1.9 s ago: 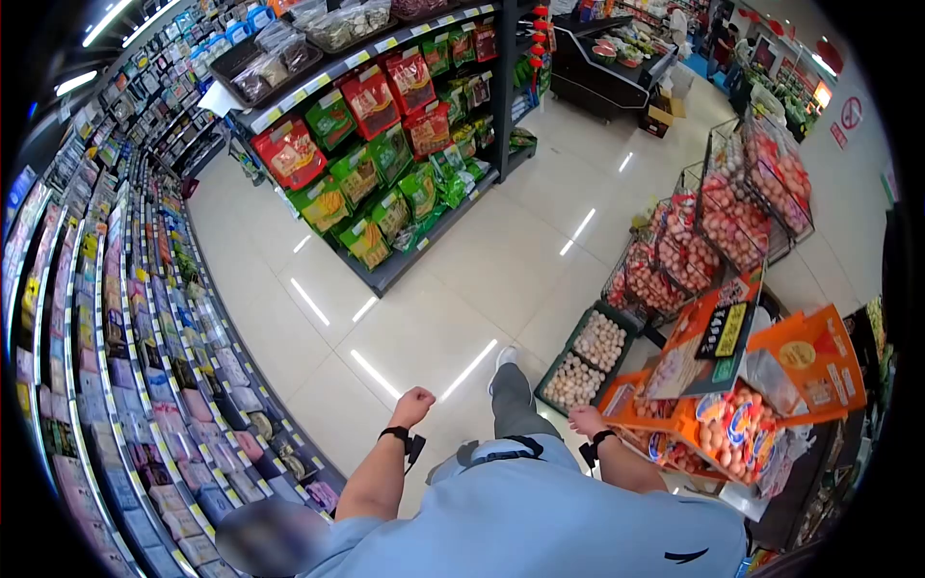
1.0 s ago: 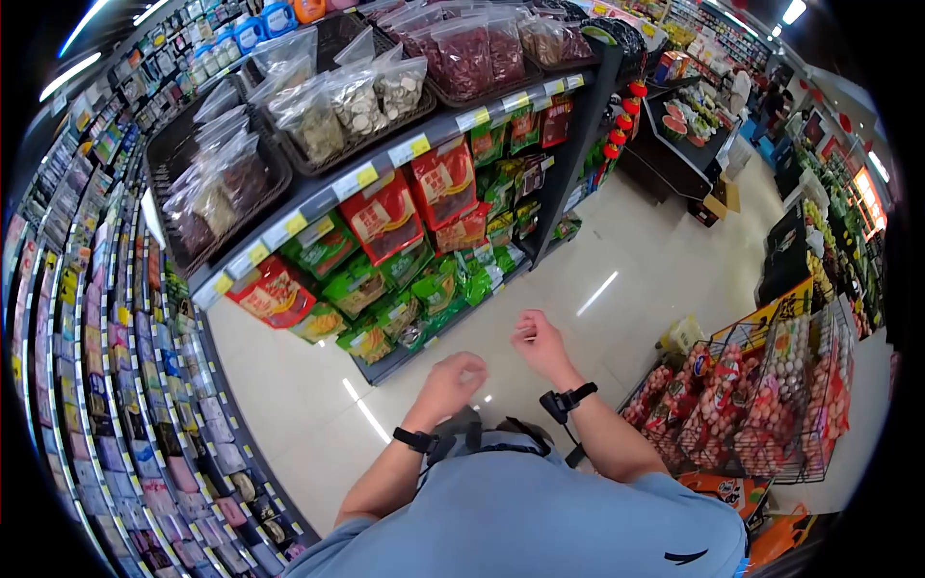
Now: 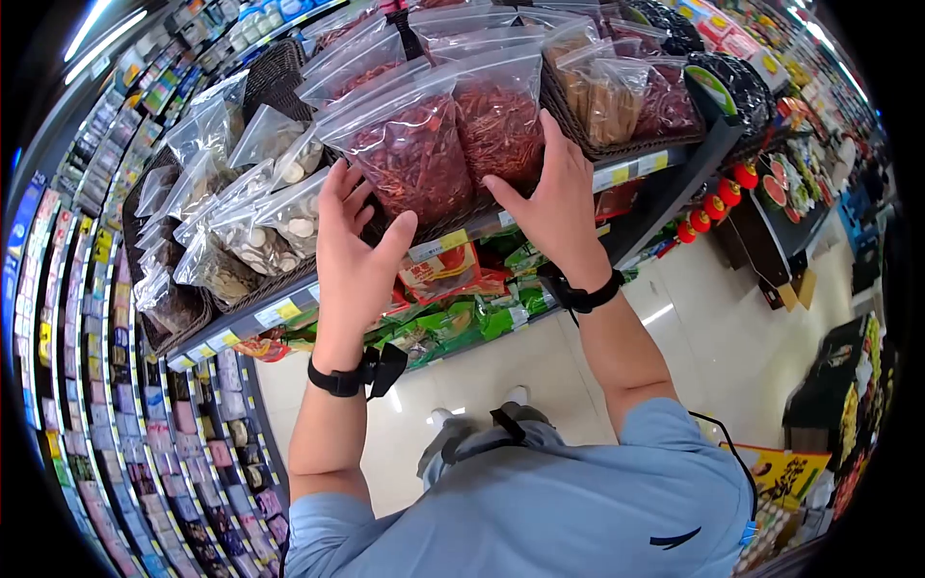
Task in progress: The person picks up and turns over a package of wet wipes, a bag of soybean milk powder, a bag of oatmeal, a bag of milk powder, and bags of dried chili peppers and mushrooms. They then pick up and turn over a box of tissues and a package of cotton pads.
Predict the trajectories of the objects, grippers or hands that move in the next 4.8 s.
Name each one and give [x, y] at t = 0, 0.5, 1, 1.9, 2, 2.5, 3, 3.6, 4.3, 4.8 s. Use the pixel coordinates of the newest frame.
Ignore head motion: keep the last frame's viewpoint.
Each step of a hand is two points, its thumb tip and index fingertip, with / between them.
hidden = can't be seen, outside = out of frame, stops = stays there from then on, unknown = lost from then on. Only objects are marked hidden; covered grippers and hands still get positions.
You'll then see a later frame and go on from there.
bag of dried red chili peppers: [406, 152] [404, 154] [440, 166] [266, 388] [259, 392] [192, 466] [191, 472] [224, 418] [230, 398] [269, 366]
bag of thin dried red chili peppers: [500, 118] [497, 121] [513, 118] [370, 358] [352, 356] [326, 353] [332, 361] [331, 365] [316, 389] [365, 344]
left hand: [409, 213]/[347, 160] [426, 194]/[383, 166] [430, 209]/[404, 172] [264, 424]/[259, 371] [257, 425]/[251, 374] [192, 458]/[192, 434] [195, 465]/[189, 440] [216, 429]/[228, 411] [207, 397]/[232, 385] [260, 398]/[267, 357]
right hand: [498, 174]/[551, 110] [498, 174]/[536, 115] [492, 174]/[521, 125] [354, 388]/[374, 337] [335, 388]/[355, 334] [313, 383]/[328, 334] [320, 389]/[333, 343] [322, 394]/[332, 348] [308, 403]/[322, 355] [359, 369]/[369, 325]

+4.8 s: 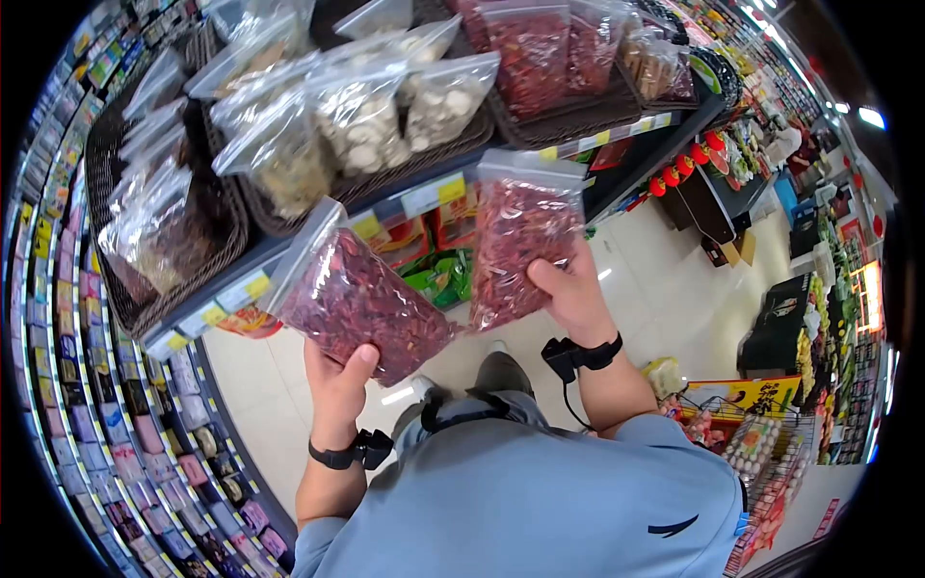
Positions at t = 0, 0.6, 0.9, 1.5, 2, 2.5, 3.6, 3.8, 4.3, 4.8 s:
bag of dried red chili peppers: [354, 301] [560, 83] [565, 67] stops
bag of thin dried red chili peppers: [522, 238] [654, 145] [669, 123] [627, 60] [620, 66] stops
small bag of white dried mushroom slices: [447, 103] [447, 103] [447, 103] [447, 103] [447, 103] [447, 103] [480, 208] [521, 191] [537, 164] [516, 110]
small bag of white dried mushroom slices: [426, 43] [426, 43] [426, 43] [426, 43] [426, 43] [426, 43] [426, 43] [426, 43] [436, 96] [444, 75]
left hand: [365, 342]/[344, 291] [597, 128]/[576, 113] [585, 92]/[558, 73] [565, 99]/[547, 57] [591, 121]/[602, 84] [506, 141]/[497, 108] [454, 203]/[433, 193] [450, 199]/[443, 183] [453, 133]/[459, 98] [433, 59]/[434, 53]
right hand: [532, 261]/[523, 218] [655, 163]/[648, 136] [666, 138]/[664, 113] [633, 72]/[653, 37] [639, 87]/[663, 59] [638, 147]/[646, 136] [455, 267]/[461, 200] [493, 234]/[501, 188] [496, 196]/[518, 151] [484, 135]/[522, 96]

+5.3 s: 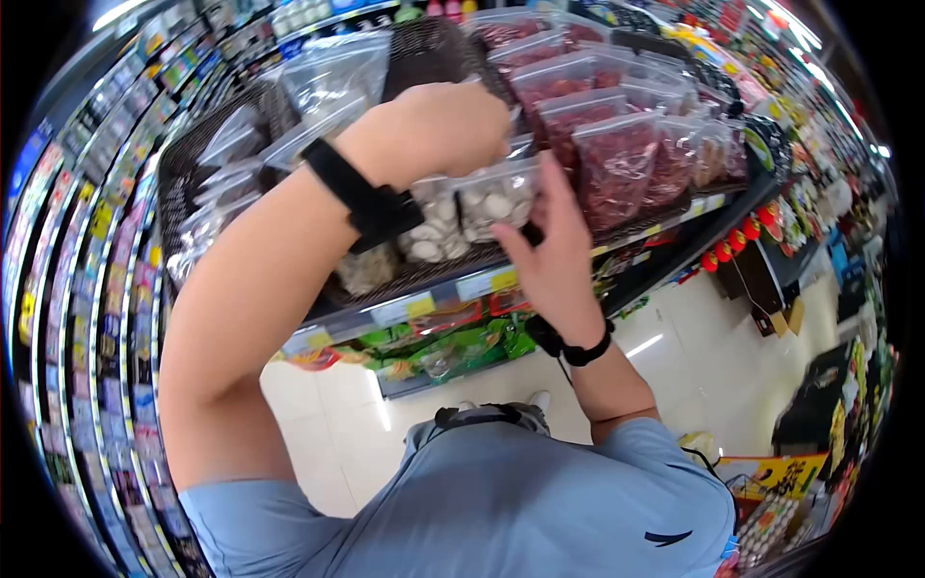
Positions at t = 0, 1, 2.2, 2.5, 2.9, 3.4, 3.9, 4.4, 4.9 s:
small bag of white dried mushroom slices: [496, 201] [627, 216] hidden hidden hidden hidden hidden hidden hidden
left hand: [492, 141]/[482, 137] [676, 83]/[695, 71] [708, 342]/[702, 343] [733, 314]/[729, 315] [741, 306]/[736, 306] [759, 258]/[755, 261] [744, 211]/[741, 213] [734, 181]/[730, 184] [696, 167]/[697, 172]
right hand: [502, 222]/[543, 153] [648, 306]/[649, 294] [705, 437]/[705, 441] [708, 449]/[708, 451] [765, 370]/[765, 375] [796, 288]/[795, 295] [789, 247]/[789, 254] [762, 177]/[761, 182] [723, 148]/[722, 152]

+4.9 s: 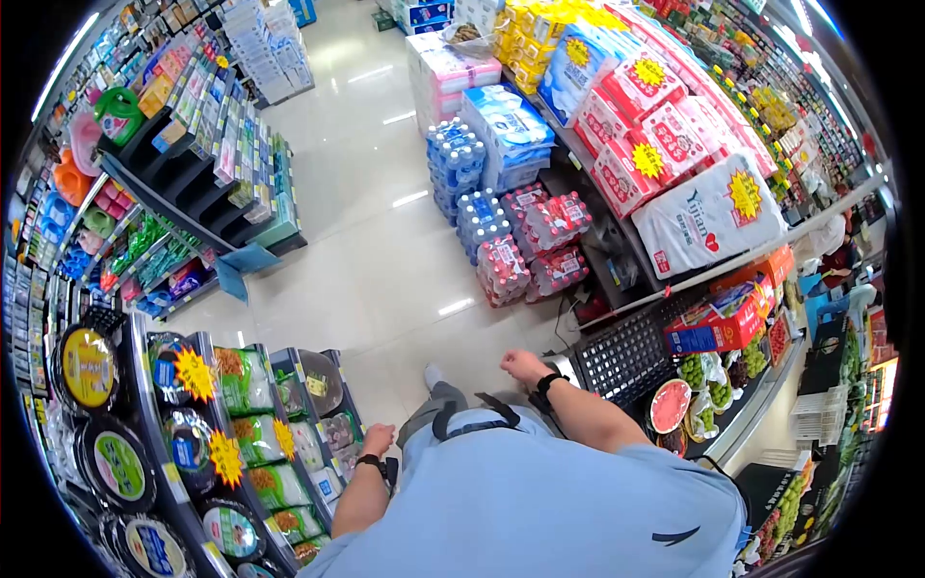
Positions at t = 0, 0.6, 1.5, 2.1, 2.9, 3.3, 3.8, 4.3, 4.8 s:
left hand: [393, 423]/[393, 432] [373, 306]/[370, 313] [300, 181]/[299, 185] [370, 67]/[365, 73] [333, 61]/[328, 65] [340, 36]/[337, 38] [377, 19]/[374, 21] outside outside
right hand: [502, 363]/[505, 363] [473, 259]/[478, 264] [415, 121]/[421, 129] [408, 66]/[412, 74] [397, 39]/[400, 45] outside outside stops

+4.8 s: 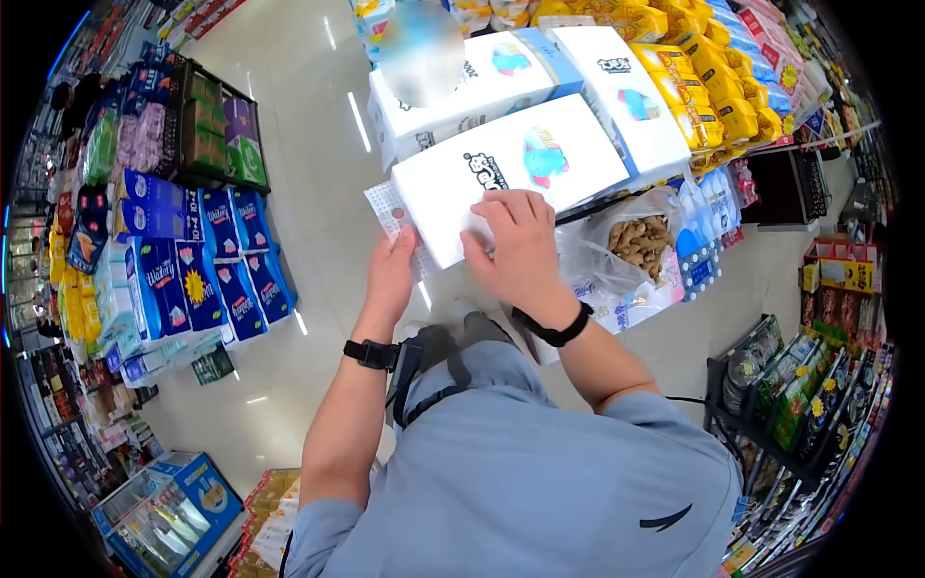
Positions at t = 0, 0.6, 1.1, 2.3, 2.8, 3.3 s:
large white pack of tissues: [506, 176] [401, 314] [348, 445] [387, 497] [449, 472] [608, 383]
left hand: [403, 223]/[415, 215] [302, 387]/[317, 369] [311, 523]/[323, 509] [415, 554]/[386, 527] [472, 561]/[440, 524] [614, 476]/[601, 438]
right hand: [475, 230]/[483, 205] [422, 364]/[346, 303] [350, 474]/[275, 456] [398, 574]/[371, 533] [505, 547]/[497, 500] [637, 468]/[637, 427]

